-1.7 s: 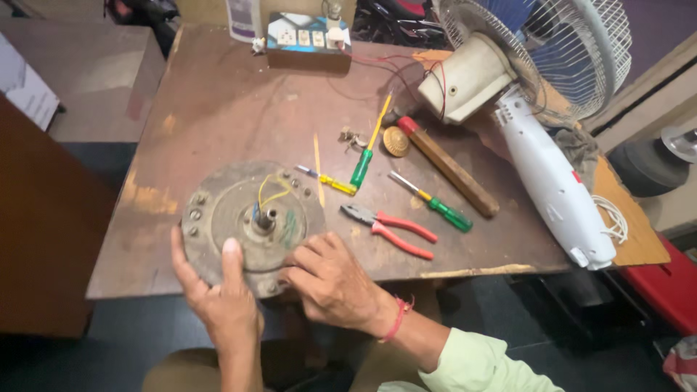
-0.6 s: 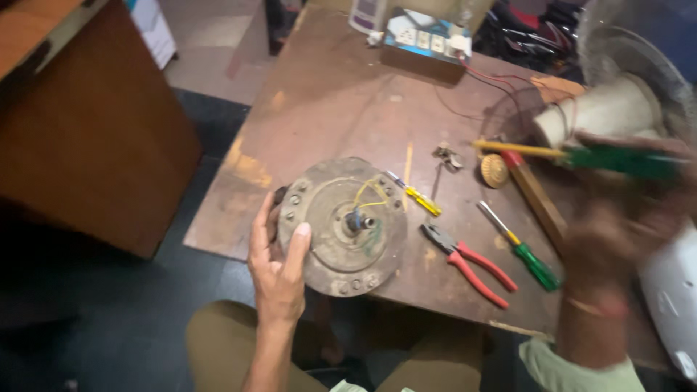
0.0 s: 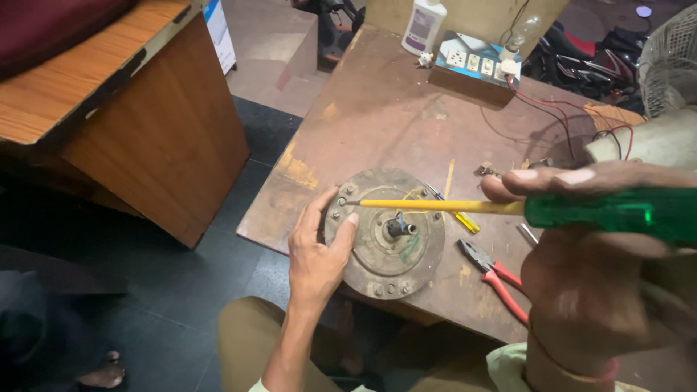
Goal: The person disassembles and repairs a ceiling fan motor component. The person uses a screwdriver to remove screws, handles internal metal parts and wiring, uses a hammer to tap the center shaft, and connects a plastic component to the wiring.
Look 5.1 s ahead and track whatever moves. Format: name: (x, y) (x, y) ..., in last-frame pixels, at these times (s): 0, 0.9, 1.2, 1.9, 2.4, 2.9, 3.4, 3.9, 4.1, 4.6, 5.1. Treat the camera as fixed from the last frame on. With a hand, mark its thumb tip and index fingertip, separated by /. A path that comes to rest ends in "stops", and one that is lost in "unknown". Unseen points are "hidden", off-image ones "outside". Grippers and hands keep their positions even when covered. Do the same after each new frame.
long screwdriver with yellow shaft and green handle: (528, 209) (451, 179) (437, 206) (438, 182) (512, 175) (423, 239) (411, 235) (363, 250) (383, 224) (350, 209) (330, 260)
left hand: (351, 218)/(335, 190) (349, 211)/(331, 192) (351, 213)/(336, 198) (339, 211)/(342, 199) (346, 203)/(346, 193) (355, 223)/(325, 187) (360, 227)/(329, 186) (358, 224)/(331, 184) (359, 224)/(332, 184) stops
right hand: (640, 247)/(588, 184) (483, 150)/(638, 84) (472, 181)/(605, 43) (468, 159)/(614, 29) (490, 166)/(598, 70) (504, 242)/(500, 148) (577, 194)/(578, 114) (556, 157)/(542, 63) (563, 168)/(584, 102) (555, 140)/(545, 38) (500, 141)/(492, 31)

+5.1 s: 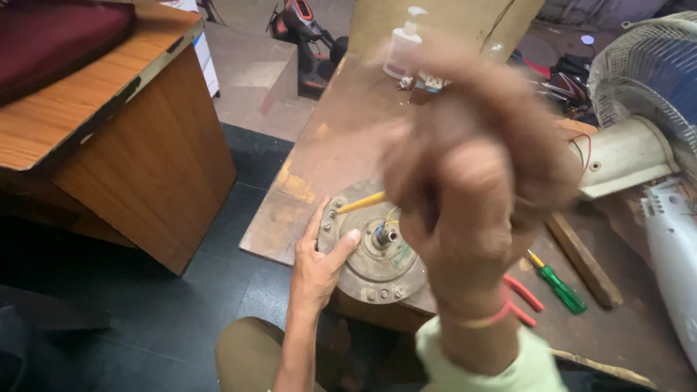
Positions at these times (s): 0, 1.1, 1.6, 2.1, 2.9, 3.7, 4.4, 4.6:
long screwdriver with yellow shaft and green handle: (379, 198) (408, 209) (667, 230) (599, 252) (589, 249) (590, 246) (602, 238) (613, 232)
left hand: (358, 236)/(334, 198) (361, 234)/(336, 197) (352, 231)/(326, 190) (370, 216)/(348, 186) stops
right hand: (483, 121)/(470, 52) (545, 143)/(451, 140) outside/(601, 175) outside outside outside outside/(677, 220) outside/(648, 198)

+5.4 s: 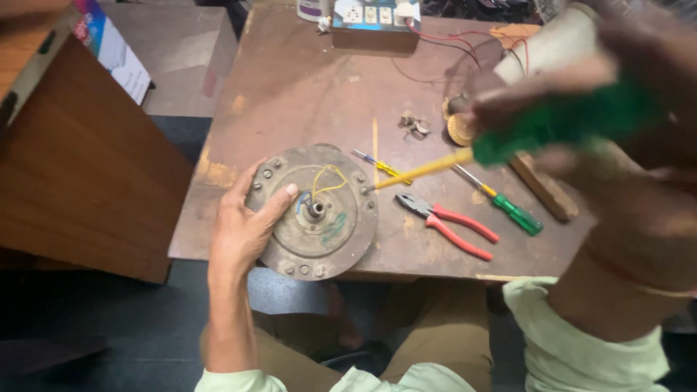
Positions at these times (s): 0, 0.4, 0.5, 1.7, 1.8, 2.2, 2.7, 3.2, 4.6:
long screwdriver with yellow shaft and green handle: (477, 154) (475, 151) (489, 122) (473, 140) (482, 160) (479, 130) (457, 164) (471, 160) (506, 243)
left hand: (295, 190)/(273, 161) (294, 190)/(275, 161) (294, 189)/(275, 160) (292, 186)/(270, 161) (293, 190)/(273, 162) (293, 191)/(271, 162) (293, 192)/(265, 160) (285, 195)/(257, 168) (287, 206)/(236, 193)
right hand: (500, 89)/(523, 27) (521, 101)/(542, 50) (529, 103)/(549, 57) (656, 87)/(586, 69) (660, 74)/(576, 70) (655, 62)/(574, 70) (651, 144)/(566, 139) (687, 135)/(563, 94) (688, 251)/(616, 281)

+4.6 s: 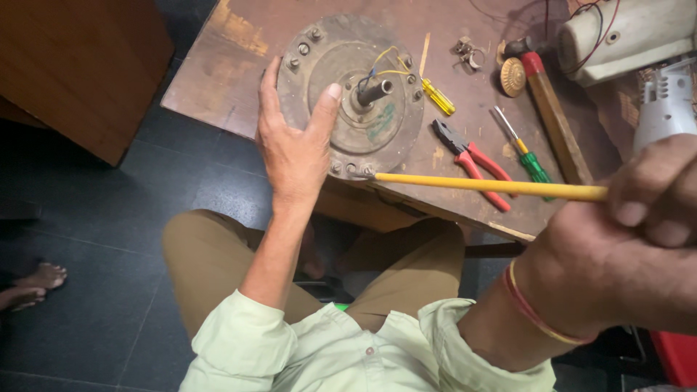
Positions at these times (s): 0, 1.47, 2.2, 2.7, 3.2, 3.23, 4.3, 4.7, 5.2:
long screwdriver with yellow shaft and green handle: (566, 192) hidden hidden (577, 175) (570, 206) (569, 204) (566, 214) (567, 228) (561, 226)

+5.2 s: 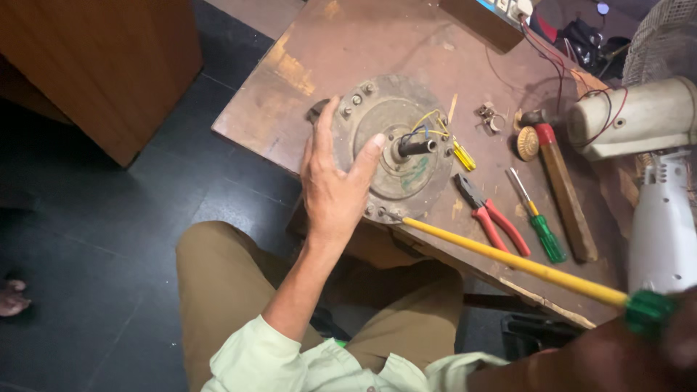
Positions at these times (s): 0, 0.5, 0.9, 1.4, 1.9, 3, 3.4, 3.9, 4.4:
round grey ceiling fan motor: (390, 148) (393, 153) (394, 154) (393, 149) (393, 149) (402, 151) (404, 146) (395, 152) (383, 150)
long screwdriver with yellow shaft and green handle: (583, 286) (565, 262) (558, 247) (582, 263) (594, 283) (591, 260) (576, 264) outside (532, 153)
left hand: (381, 141)/(334, 99) (382, 142)/(338, 100) (381, 144)/(337, 102) (380, 143)/(336, 102) (381, 139)/(336, 95) (388, 142)/(345, 100) (387, 140)/(343, 100) (394, 127)/(373, 76) (376, 120)/(359, 87)
right hand: outside/(678, 354) outside/(678, 280) outside/(656, 279) outside/(660, 316) outside/(685, 325) outside outside outside (532, 182)/(537, 172)

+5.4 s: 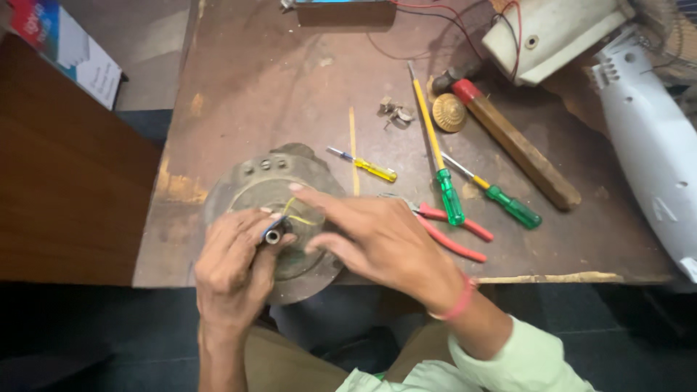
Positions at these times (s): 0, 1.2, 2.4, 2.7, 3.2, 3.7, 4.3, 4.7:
round grey ceiling fan motor: (277, 226) (262, 217) (276, 204) (271, 206) (268, 214) (261, 211) stops
round golden decorative cap: (449, 112) (449, 112) (455, 115) (463, 132) stops
small plastic connector with metal clip: (395, 113) (395, 113) (395, 113) (395, 113) (395, 113) (395, 113) (373, 204) (352, 293)
left hand: (283, 235)/(272, 218) (240, 200)/(233, 192) (293, 192)/(274, 159) (291, 194)/(271, 157) (274, 217)/(262, 194) (316, 245)/(298, 243) (401, 133)/(400, 118) (342, 297)/(352, 279)
right hand: (319, 244)/(302, 201) (341, 182)/(342, 166) (455, 138)/(445, 100) (454, 150)/(456, 115) (409, 99)/(398, 90) (405, 122)/(397, 117) (505, 182)/(511, 167) (441, 265)/(438, 254)

